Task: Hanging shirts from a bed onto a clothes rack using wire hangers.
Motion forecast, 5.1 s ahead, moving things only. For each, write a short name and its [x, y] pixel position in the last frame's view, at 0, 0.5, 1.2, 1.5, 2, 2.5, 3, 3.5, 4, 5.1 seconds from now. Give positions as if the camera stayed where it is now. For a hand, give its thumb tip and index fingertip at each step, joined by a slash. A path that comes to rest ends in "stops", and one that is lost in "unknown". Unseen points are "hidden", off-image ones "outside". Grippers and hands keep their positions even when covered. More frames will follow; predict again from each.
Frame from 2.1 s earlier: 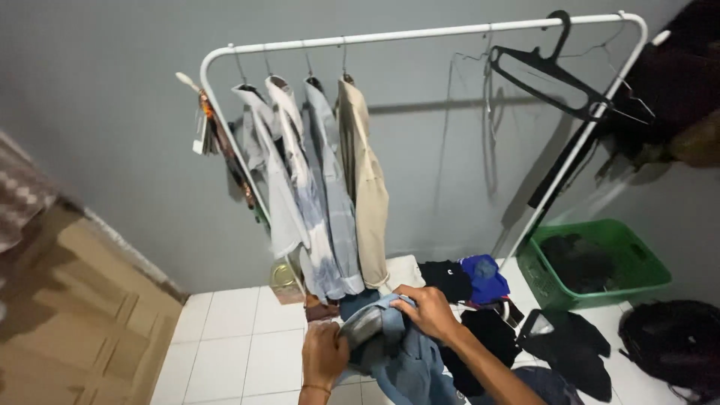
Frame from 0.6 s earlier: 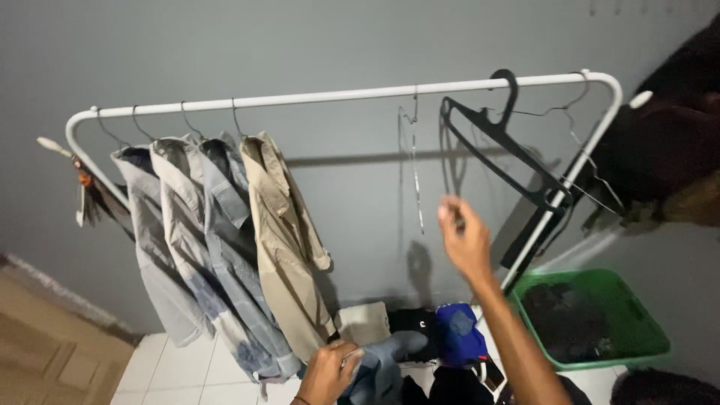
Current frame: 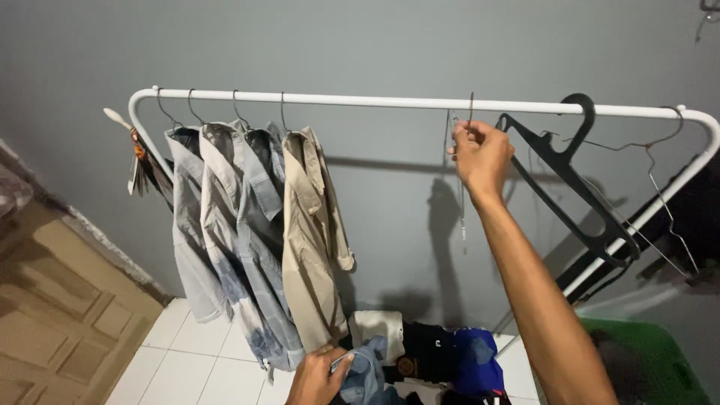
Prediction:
blue denim shirt: [366, 378] outside outside outside outside [376, 391] [405, 356] [391, 354] [371, 354] [379, 353]
thin wire hanger: [464, 174] [467, 172] [477, 256] [439, 372] [399, 364] [398, 347] [427, 318] [409, 320] [408, 314] [441, 322]
left hand: [350, 356]/[345, 360] [360, 358]/[353, 362] [367, 346]/[360, 351] [368, 341]/[361, 349] [374, 340]/[369, 344] [386, 340]/[388, 332] [351, 345]/[368, 321] [343, 326]/[340, 318] [366, 323]/[361, 296] [351, 331]/[353, 322]
right hand: [458, 127]/[458, 125] [466, 122]/[461, 125] [476, 235]/[470, 242] [442, 348]/[439, 361] [398, 336]/[397, 342] [410, 307]/[409, 308] [427, 296]/[433, 298] [415, 299]/[422, 302] [403, 291]/[411, 295] [451, 305]/[458, 307]

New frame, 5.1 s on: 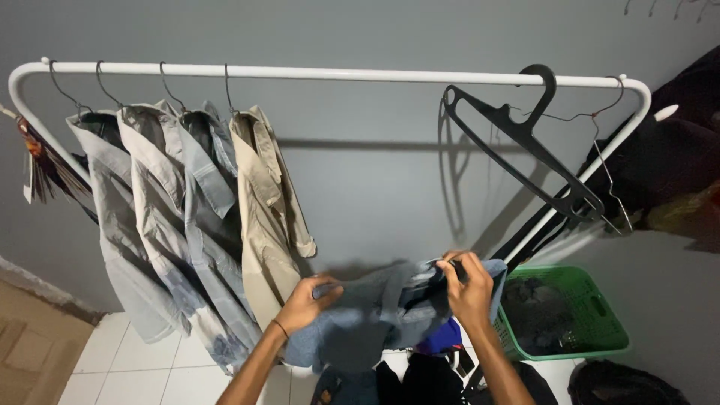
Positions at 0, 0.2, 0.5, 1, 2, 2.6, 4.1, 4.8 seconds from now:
blue denim shirt: [377, 317] [382, 320] [389, 323] [401, 329] [390, 321] [387, 322] [372, 316] [388, 314]
thin wire hanger: [430, 279] [445, 282] [448, 285] [442, 286] [443, 281] [449, 278] [419, 255] [414, 241]
left hand: [344, 301]/[343, 292] [350, 301]/[348, 288] [353, 299]/[353, 288] [407, 310]/[398, 273] [367, 309]/[366, 263] [322, 278]/[322, 278] [322, 286]/[320, 284] [352, 302]/[354, 301]
right hand: [444, 261]/[450, 262] [457, 263]/[463, 264] [460, 264]/[466, 266] [446, 263]/[452, 263] [444, 257]/[444, 259] [458, 252]/[457, 260] [428, 236]/[418, 232] [404, 222]/[403, 231]

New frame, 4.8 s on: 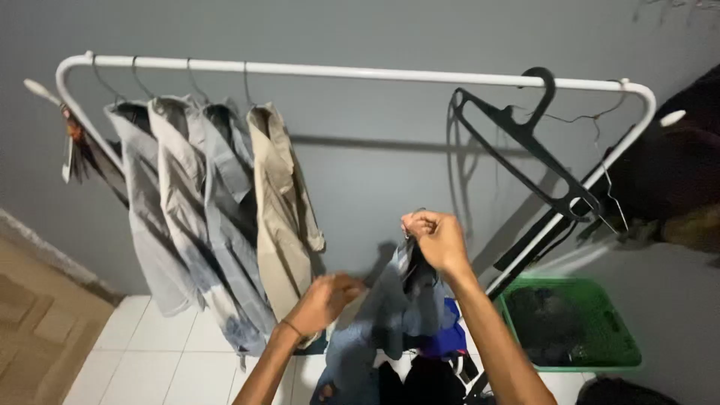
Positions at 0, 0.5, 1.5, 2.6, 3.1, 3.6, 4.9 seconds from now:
blue denim shirt: [388, 315] [362, 278] [308, 225] [316, 228] [312, 231] [312, 231] [302, 240]
thin wire hanger: [414, 242] [347, 164] [271, 104] [281, 110] stops
left hand: [353, 299]/[355, 299] [272, 152]/[259, 120] [271, 158]/[258, 116] [281, 178]/[264, 126] [278, 177]/[262, 128] [289, 177]/[277, 141] [305, 186]/[291, 158]
right hand: [406, 225]/[405, 234] [356, 131]/[356, 146] [303, 74]/[306, 84] [308, 113]/[316, 107] [317, 125]/[326, 117] [360, 179]/[367, 176] unknown

